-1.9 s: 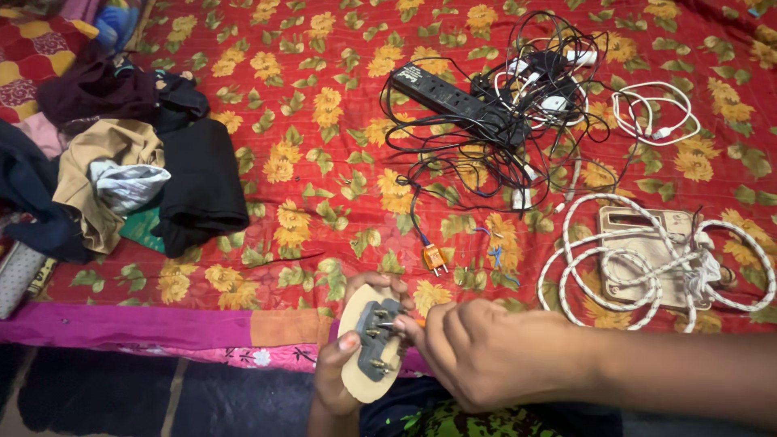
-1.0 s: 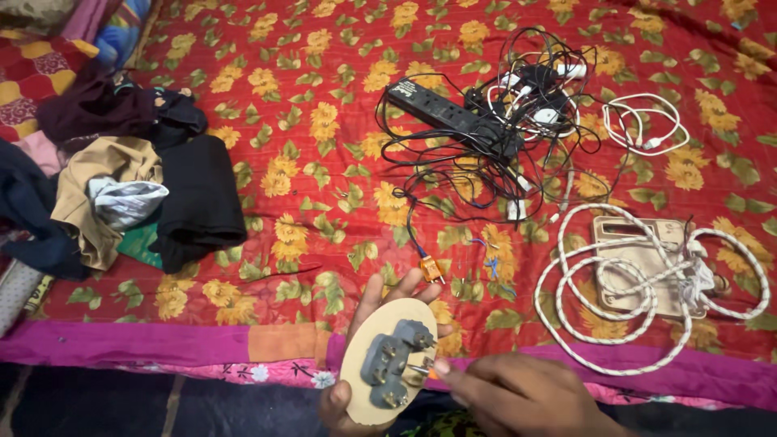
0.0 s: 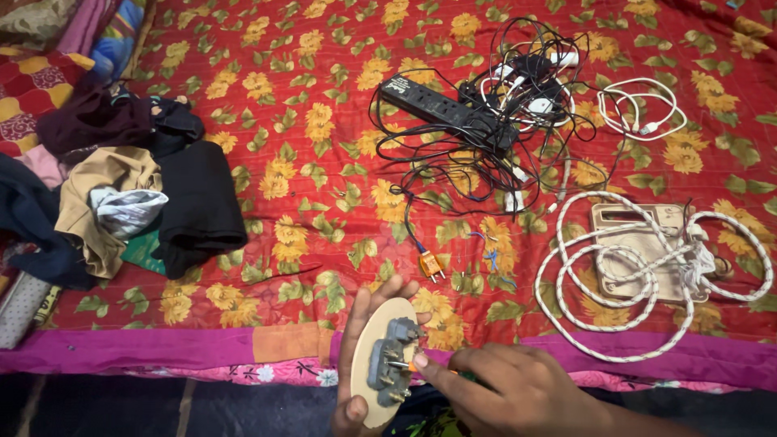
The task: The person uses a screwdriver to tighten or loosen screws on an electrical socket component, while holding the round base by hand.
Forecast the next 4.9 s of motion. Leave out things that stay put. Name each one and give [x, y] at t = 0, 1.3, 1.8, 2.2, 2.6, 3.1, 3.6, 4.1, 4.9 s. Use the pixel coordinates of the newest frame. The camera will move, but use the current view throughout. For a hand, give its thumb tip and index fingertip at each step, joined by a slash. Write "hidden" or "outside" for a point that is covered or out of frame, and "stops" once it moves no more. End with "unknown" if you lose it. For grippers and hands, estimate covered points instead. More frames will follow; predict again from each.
round beige socket with grey terminal block: [385, 361] [407, 336] [397, 310] [408, 309] [400, 303] [399, 308] [411, 307] [424, 311] [428, 310]
orange and green screwdriver: [420, 368] [501, 301] [515, 277] [516, 285] [517, 292] stops
left hand: [361, 401]/[363, 285] [355, 347]/[385, 303] [355, 318]/[377, 283] [366, 306]/[393, 276] [351, 306]/[375, 265] [351, 332]/[369, 268] [367, 330]/[385, 265] [399, 341]/[403, 280] [432, 370]/[409, 296]
right hand: [459, 392]/[431, 371] [507, 325]/[510, 302] [524, 300]/[531, 278] [483, 282]/[484, 277] [458, 301]/[460, 290] [451, 336]/[449, 323] [454, 336]/[453, 324] [446, 337]/[449, 322] [447, 337]/[455, 329]

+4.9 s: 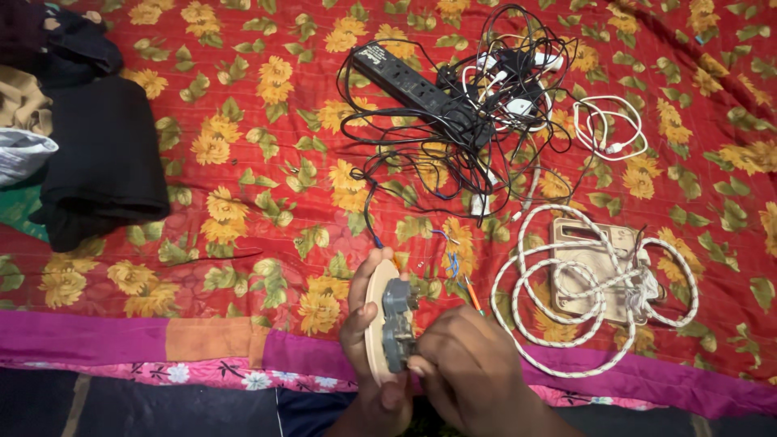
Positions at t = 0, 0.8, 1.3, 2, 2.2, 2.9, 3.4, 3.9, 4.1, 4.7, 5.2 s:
round beige socket with grey terminal block: [390, 323] [388, 326] [391, 321] [393, 326] [394, 330] [400, 330] [407, 336] [394, 343] [391, 344] [387, 337] [387, 338]
left hand: [391, 399]/[368, 305] [372, 380]/[367, 303] [350, 306]/[387, 256] [338, 327]/[379, 263] [346, 338]/[379, 267] [376, 346]/[395, 271] [381, 338]/[403, 281] [364, 335]/[390, 300] [357, 331]/[383, 298] [349, 320]/[379, 295] [352, 319]/[380, 293]
right hand: [409, 356]/[422, 349] [403, 359]/[416, 359] [472, 331]/[465, 309] [448, 317]/[450, 303] [450, 317]/[452, 303] [457, 315]/[453, 301] [461, 326]/[452, 310] [414, 336]/[434, 335] [420, 344]/[423, 326] [411, 341]/[427, 318] [410, 335]/[419, 328]

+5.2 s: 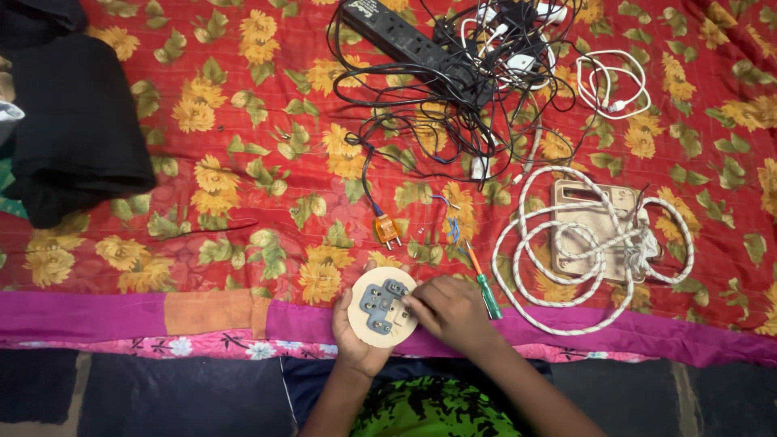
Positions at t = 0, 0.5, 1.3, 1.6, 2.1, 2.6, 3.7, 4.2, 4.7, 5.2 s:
round beige socket with grey terminal block: [382, 307] [390, 309] [413, 332] [417, 332] [420, 339] [393, 358] [375, 352] [357, 353] [355, 365] [335, 366]
orange and green screwdriver: [482, 279] [482, 279] [482, 279] [482, 279] [482, 279] [482, 279] [478, 354] [496, 359] [484, 355] [412, 332]
left hand: [346, 289]/[374, 262] [355, 295]/[382, 263] [405, 376]/[416, 303] [410, 378]/[420, 305] [419, 389]/[418, 314] [380, 356]/[375, 291] [358, 351]/[372, 261] [336, 350]/[355, 265] [356, 401]/[343, 301] [353, 433]/[347, 328]
right hand: [406, 304]/[415, 297] [420, 305]/[423, 292] [450, 316]/[461, 313] [450, 317]/[456, 310] [454, 305]/[462, 306] [457, 290]/[468, 273] [497, 363]/[483, 334] [491, 369]/[466, 338] [489, 360]/[461, 328] [459, 361]/[437, 312]

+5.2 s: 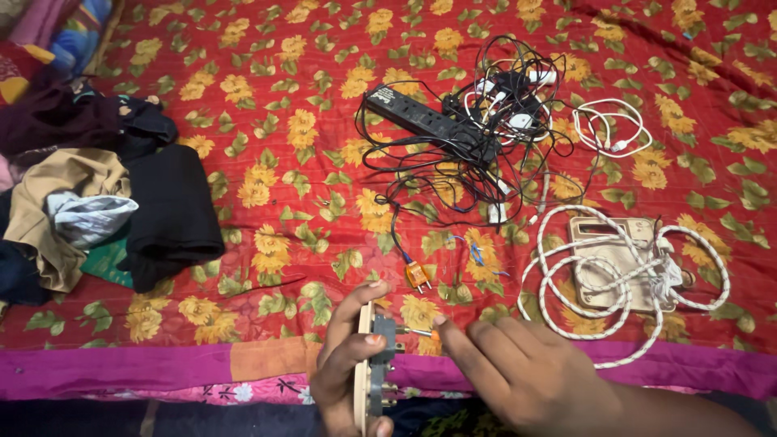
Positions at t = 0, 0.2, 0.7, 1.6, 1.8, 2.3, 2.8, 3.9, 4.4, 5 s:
round beige socket with grey terminal block: [371, 364] [371, 360] [372, 355] [386, 341] [363, 321] [388, 337] [403, 332] [423, 342] [427, 350] [432, 352]
orange and green screwdriver: [430, 334] [427, 332] [429, 334] [463, 356] [501, 314] hidden hidden [503, 290] stops
left hand: [387, 419]/[380, 335] [383, 413]/[379, 329] [385, 409]/[385, 324] [378, 388]/[364, 295] [329, 341]/[337, 277] [348, 339]/[369, 288] [359, 331]/[384, 275] [424, 381]/[415, 292] [443, 393]/[424, 302] [454, 394]/[421, 308]
right hand: [477, 367]/[451, 321] [472, 370]/[443, 324] [447, 352]/[429, 326] [469, 371]/[455, 353] [503, 327]/[503, 309] [494, 312]/[485, 296] [459, 305]/[455, 297] [465, 338]/[461, 328] [456, 331]/[461, 325] [449, 326]/[458, 321]

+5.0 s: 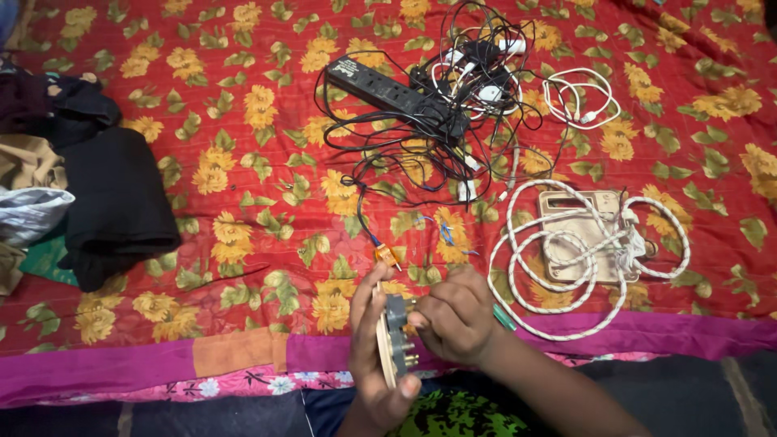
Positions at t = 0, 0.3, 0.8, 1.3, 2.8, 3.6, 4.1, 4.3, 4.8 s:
round beige socket with grey terminal block: [390, 337] [393, 340] [369, 320] [363, 318] [350, 332] stops
orange and green screwdriver: [499, 314] [499, 314] [484, 289] [478, 305] [394, 332] [430, 330] [406, 319] stops
left hand: [413, 378]/[378, 292] [424, 382]/[392, 304] [347, 343]/[342, 261] [322, 335]/[338, 253] [351, 373]/[335, 277] [371, 365]/[364, 283] [368, 358]/[362, 277] stops
right hand: [408, 309]/[417, 303] [409, 306]/[416, 326] [486, 301]/[500, 278] [505, 330]/[497, 295] [467, 338]/[436, 307] [439, 349]/[424, 316] [432, 329]/[430, 309] [425, 319]/[418, 330] [440, 324]/[416, 298]

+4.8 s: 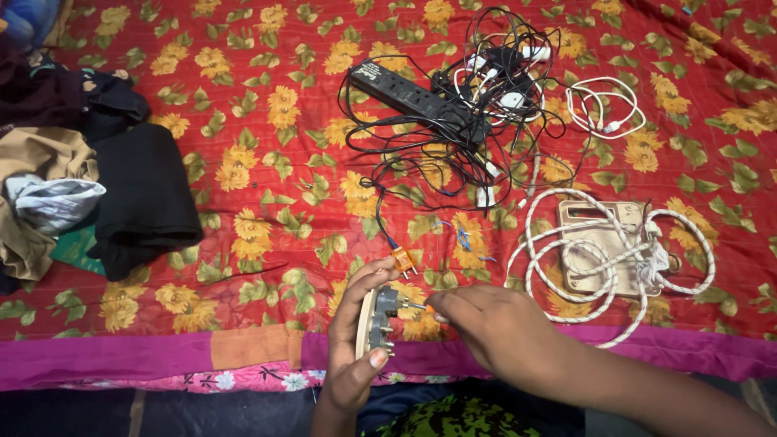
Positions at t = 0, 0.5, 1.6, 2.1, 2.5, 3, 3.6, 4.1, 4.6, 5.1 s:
round beige socket with grey terminal block: [375, 323] [378, 319] [394, 327] [401, 327] [410, 334] [412, 329] [303, 309] [309, 315] [321, 306] [314, 309]
orange and green screwdriver: [432, 310] [467, 340] [483, 334] [480, 347] [461, 341] [467, 310] [459, 323] [395, 289] [326, 181] [382, 199]
left hand: [383, 352]/[387, 273] [382, 348]/[383, 269] [394, 363]/[399, 276] [402, 362]/[405, 276] [432, 368]/[415, 281] [434, 351]/[409, 291] [256, 328]/[273, 276] [261, 331]/[283, 281] [279, 320]/[300, 274] [268, 320]/[285, 272]
right hand: [459, 326]/[436, 298] [444, 313]/[431, 313] [435, 325]/[439, 309] [436, 320]/[445, 310] [444, 310]/[449, 303] [444, 314]/[438, 316] [460, 330]/[459, 315] [390, 294]/[389, 284] [324, 188]/[323, 183] [354, 187]/[354, 188]

